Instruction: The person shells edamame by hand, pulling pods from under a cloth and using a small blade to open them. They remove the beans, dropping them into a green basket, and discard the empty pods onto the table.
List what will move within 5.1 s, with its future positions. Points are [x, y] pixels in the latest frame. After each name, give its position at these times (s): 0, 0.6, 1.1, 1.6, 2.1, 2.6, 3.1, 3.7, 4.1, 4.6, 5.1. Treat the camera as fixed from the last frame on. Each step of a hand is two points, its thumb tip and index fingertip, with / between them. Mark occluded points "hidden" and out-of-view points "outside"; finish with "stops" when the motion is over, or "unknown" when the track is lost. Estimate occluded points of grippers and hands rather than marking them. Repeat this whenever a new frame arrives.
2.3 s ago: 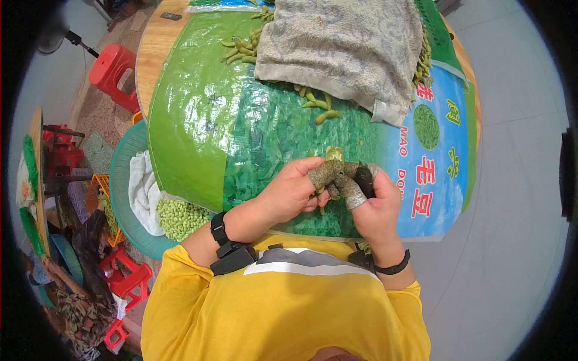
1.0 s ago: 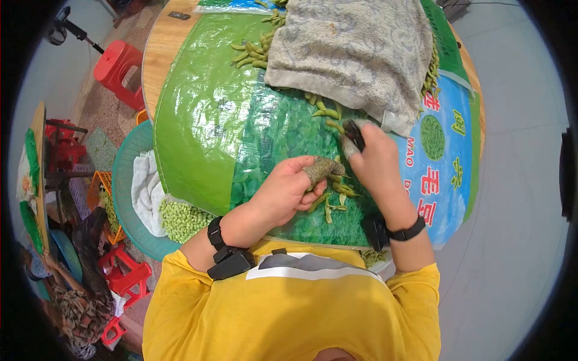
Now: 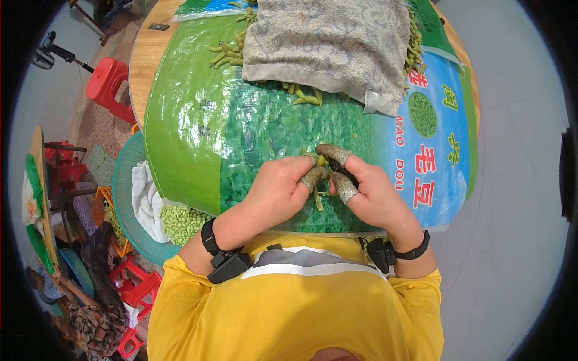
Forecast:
small black-handled blade: [339, 168] [341, 166] [348, 158] [358, 156] [348, 163] [341, 172] [340, 181] [338, 187] [338, 177] [350, 167] [345, 174]
green edamame pod: [321, 162] [316, 175] [314, 161] [319, 168] [324, 164] [323, 164] [322, 175] [312, 174] [320, 174] [327, 168] [331, 172]
handful of shelled beans: hidden hidden hidden hidden hidden hidden [294, 183] [296, 193] [300, 195] hidden hidden
left hand: [312, 173]/[315, 170] [311, 154]/[323, 173] [302, 153]/[320, 150] [300, 147]/[320, 151] [315, 176]/[323, 176] [313, 176]/[316, 172] [321, 180]/[324, 185] [304, 161]/[311, 185] [313, 169]/[317, 179] [324, 179]/[324, 191] [314, 168]/[320, 175]
right hand: [336, 184]/[324, 154] [340, 180]/[329, 153] [329, 169]/[332, 159] [343, 159]/[341, 158] [343, 178]/[335, 160] [339, 185]/[324, 160] [336, 189]/[320, 170] [329, 194]/[317, 167] [334, 189]/[322, 160] [332, 175]/[328, 169] [328, 182]/[331, 166]

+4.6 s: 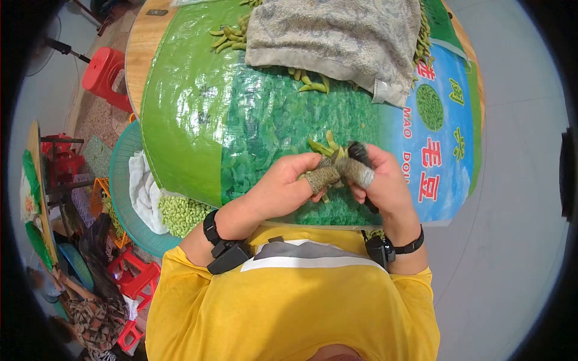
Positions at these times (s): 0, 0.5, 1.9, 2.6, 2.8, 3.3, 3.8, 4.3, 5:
small black-handled blade: [359, 159] [354, 166] [349, 163] [335, 82] [343, 90] [344, 162] [339, 166] [344, 177] [358, 158]
green edamame pod: [325, 83] [325, 83] [325, 83] [325, 82] [323, 92] [315, 147] [319, 152] [317, 158] [332, 151]
handful of shelled beans: hidden hidden [310, 178] [288, 175] [284, 175] [289, 173] [294, 171] [298, 169] hidden
left hand: [333, 171]/[333, 184] [322, 159]/[328, 167] [319, 151]/[330, 167] [294, 140]/[312, 151] [294, 143]/[309, 145] [310, 157]/[320, 162] [307, 172]/[312, 163] [327, 164]/[329, 161] [318, 154]/[329, 143]
right hand: [341, 167]/[337, 160] [336, 174]/[340, 158] [331, 170]/[326, 170] [339, 93]/[340, 82] [339, 102]/[342, 92] [335, 176]/[334, 148] [332, 179]/[325, 147] [335, 181]/[320, 154] [335, 168]/[337, 156]

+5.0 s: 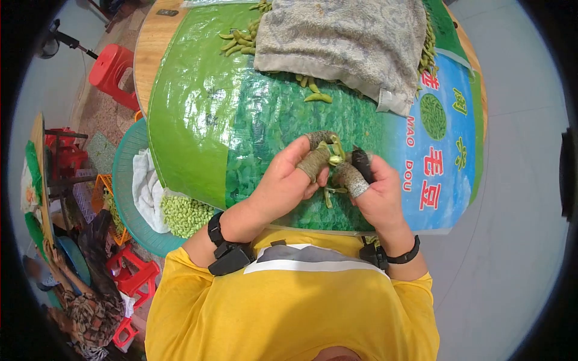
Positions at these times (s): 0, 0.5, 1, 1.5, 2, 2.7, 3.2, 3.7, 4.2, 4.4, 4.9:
small black-handled blade: [361, 165] [366, 176] [335, 99] [352, 158] [353, 167] [363, 169] [364, 164] [364, 163] [360, 168] [359, 175] [356, 173]
curved green edamame pod: [318, 97] [318, 97] [318, 97] [337, 152] [334, 149] [341, 167] [337, 168] [338, 176] [337, 158] [332, 163] [333, 157]
handful of shelled beans: hidden hidden [296, 178] [301, 173] [306, 167] [309, 178] [312, 185] [306, 201] [311, 193] [313, 191] [309, 187]
left hand: [323, 160]/[334, 149] [329, 175]/[336, 181] [302, 149]/[321, 156] [321, 164]/[330, 167] [326, 168]/[327, 165] [330, 171]/[336, 180] [340, 187]/[340, 185] [328, 177]/[334, 187] [319, 176]/[331, 170] [322, 173]/[333, 173] [316, 167]/[326, 162]
right hand: [339, 174]/[341, 163] [342, 188]/[346, 176] [335, 108]/[339, 94] [348, 164]/[342, 140] [352, 181]/[341, 155] [359, 171]/[344, 165] [347, 177]/[344, 172] [351, 172]/[344, 169] [336, 176]/[343, 161] [339, 183]/[347, 164] [338, 178]/[344, 165]

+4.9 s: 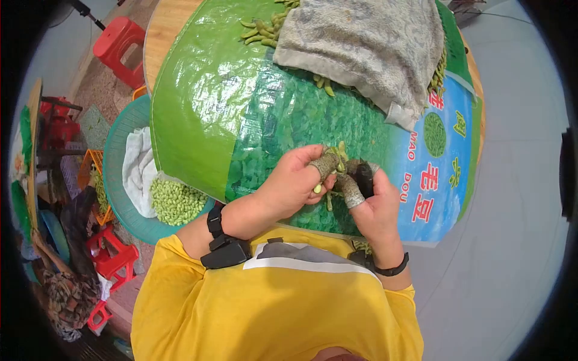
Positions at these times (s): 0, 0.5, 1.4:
small black-handled blade: [364, 180] [368, 176] [356, 190]
handful of shelled beans: [318, 188] [315, 168] [318, 188]

